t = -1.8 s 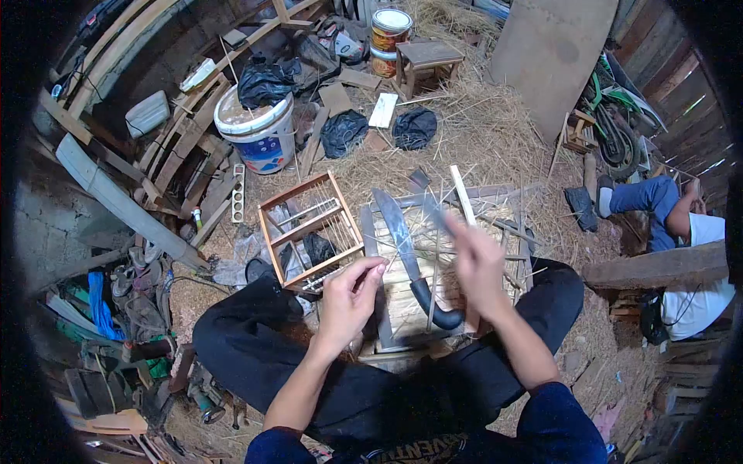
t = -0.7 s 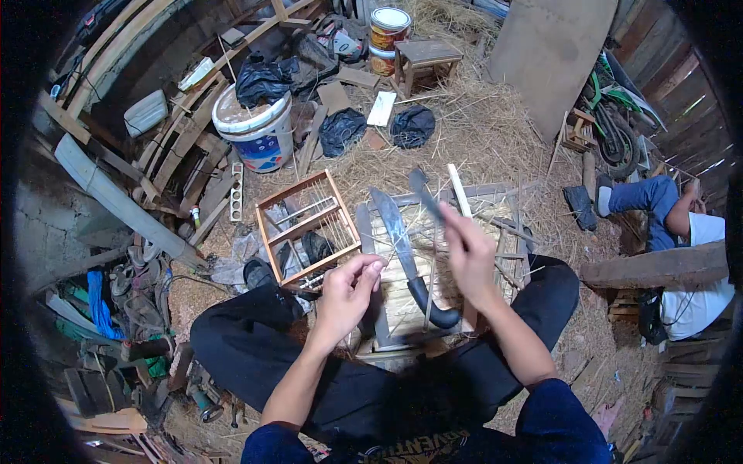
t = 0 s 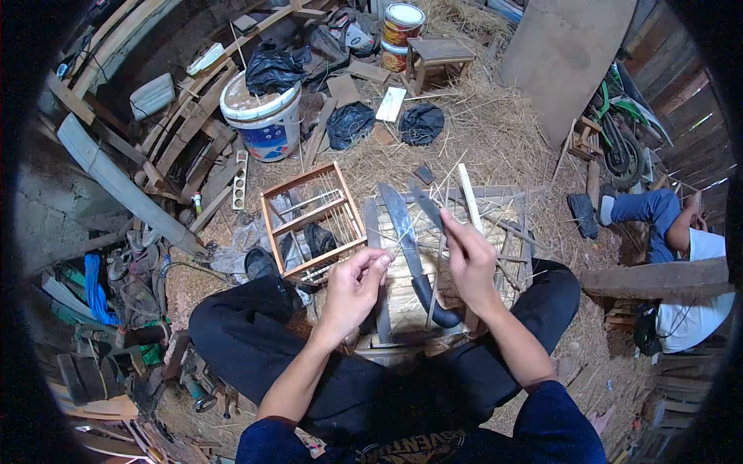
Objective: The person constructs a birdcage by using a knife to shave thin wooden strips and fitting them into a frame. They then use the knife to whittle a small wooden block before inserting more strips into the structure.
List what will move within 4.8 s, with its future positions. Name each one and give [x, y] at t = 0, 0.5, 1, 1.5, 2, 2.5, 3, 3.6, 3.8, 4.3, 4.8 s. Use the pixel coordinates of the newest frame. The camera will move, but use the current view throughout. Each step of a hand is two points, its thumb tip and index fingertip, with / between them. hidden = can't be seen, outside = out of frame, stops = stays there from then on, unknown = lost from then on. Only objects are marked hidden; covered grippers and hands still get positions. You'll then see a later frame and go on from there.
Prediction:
small black-handled knife: [430, 209] [389, 244] [393, 245] [419, 248] [415, 246] [433, 212] [409, 234] [442, 209] [399, 250] [450, 210] [407, 240]
thin wooden strip: [423, 209] [427, 207] [424, 198] [386, 237] [384, 238] [402, 246] [423, 181] [433, 190] [427, 212] [435, 196] [431, 207]
left hand: [387, 260]/[391, 261] [382, 256]/[388, 259] [385, 257]/[392, 257] [373, 259]/[373, 254] [369, 246]/[339, 209] [380, 246]/[388, 251] [389, 261]/[395, 246] [391, 263]/[400, 248] [393, 262]/[400, 247] [394, 263]/[403, 252] [390, 257]/[394, 248]
right hand: [448, 240]/[440, 213] [423, 265]/[405, 243] [421, 266]/[408, 242] [422, 262]/[430, 252] [407, 259]/[407, 257] [437, 236]/[429, 228] [421, 256]/[416, 232] [453, 234]/[447, 211] [434, 255]/[424, 232] [459, 228]/[452, 204] [433, 253]/[425, 230]

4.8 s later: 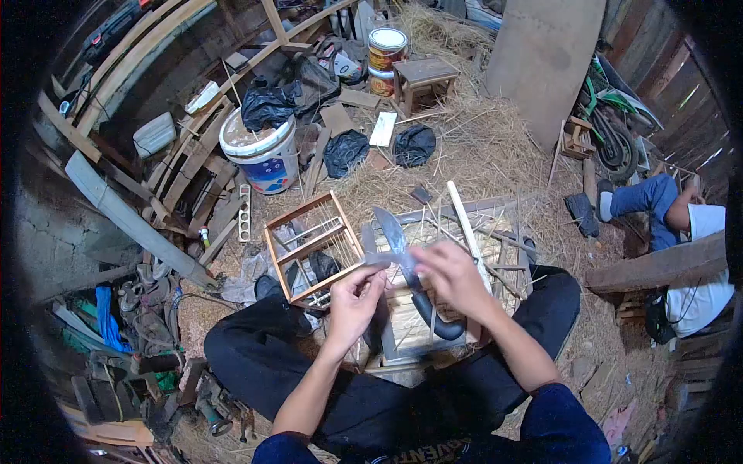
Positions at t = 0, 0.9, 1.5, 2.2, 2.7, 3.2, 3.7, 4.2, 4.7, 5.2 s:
small black-handled knife: [397, 259] [401, 263] [488, 237] [522, 234] [500, 247] [509, 259] stops
thin wooden strip: [418, 226] [424, 232] [484, 245] [506, 245] [495, 242] [537, 240] [569, 241] [528, 270] [470, 267] [431, 283]
flat wooden block: [474, 329] [474, 329] [474, 329] [474, 329] [474, 329] [474, 329] [474, 329] [475, 309] [429, 257] [390, 248]
left hand: [383, 276]/[387, 267] [398, 270]/[402, 258] [446, 292]/[454, 282] [471, 284]/[468, 289] [457, 281]/[454, 287] [486, 305]/[485, 311] [477, 299]/[469, 297] [474, 295]/[466, 280] [421, 251]/[420, 253] [381, 248]/[384, 248]
right hand: [422, 269]/[413, 248] [435, 277]/[430, 259] [512, 261]/[512, 245] [538, 255]/[540, 248] [514, 262]/[520, 248] [538, 247]/[532, 240] [557, 254]/[550, 250] [509, 271]/[505, 266] [455, 262]/[451, 254] [420, 274]/[420, 273]

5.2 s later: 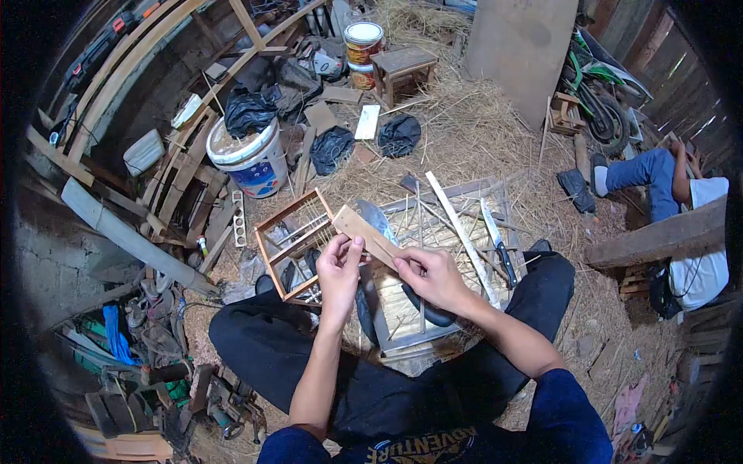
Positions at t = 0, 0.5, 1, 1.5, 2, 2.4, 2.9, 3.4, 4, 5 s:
thin wooden strip: [412, 269] [427, 270] [440, 289] [433, 284] [430, 292] [432, 296] [435, 300] [438, 313] [437, 316] [434, 306]
flat wooden block: [368, 238] [380, 235] [371, 233] [388, 239] [386, 237] [394, 239] [400, 239] [408, 234] [409, 235] [354, 214]
left hand: [358, 239]/[362, 238] [374, 248]/[369, 239] [370, 245]/[363, 234] [380, 251]/[378, 236] [375, 249]/[374, 234] [386, 256]/[385, 242] [392, 257]/[389, 240] [398, 259]/[398, 232] [393, 268]/[395, 233] [348, 244]/[343, 212]
right hand: [400, 262]/[400, 260] [408, 264]/[407, 262] [409, 261]/[408, 262] [406, 263]/[405, 262] [397, 266]/[396, 263] [399, 268]/[398, 263] [401, 260]/[405, 262] [403, 254]/[400, 257] [399, 259]/[398, 269] [400, 276]/[401, 285]

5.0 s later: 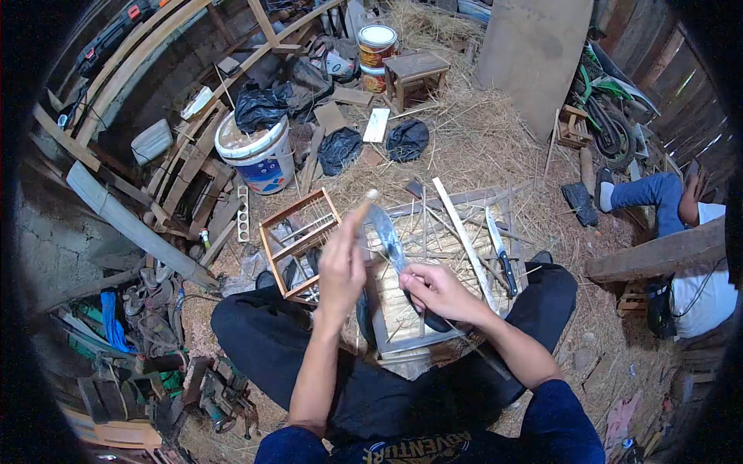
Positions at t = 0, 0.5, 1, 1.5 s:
thin wooden strip: [435, 311] [443, 237] [445, 225] [440, 233]
flat wooden block: [361, 216] [388, 234] [383, 233] [389, 241]
left hand: [353, 245]/[351, 213] [388, 250]/[381, 227] [383, 247]/[381, 227] [397, 271]/[393, 230]
right hand: [404, 279]/[403, 288] [442, 237]/[436, 236] [455, 219]/[443, 225] [452, 230]/[444, 228]

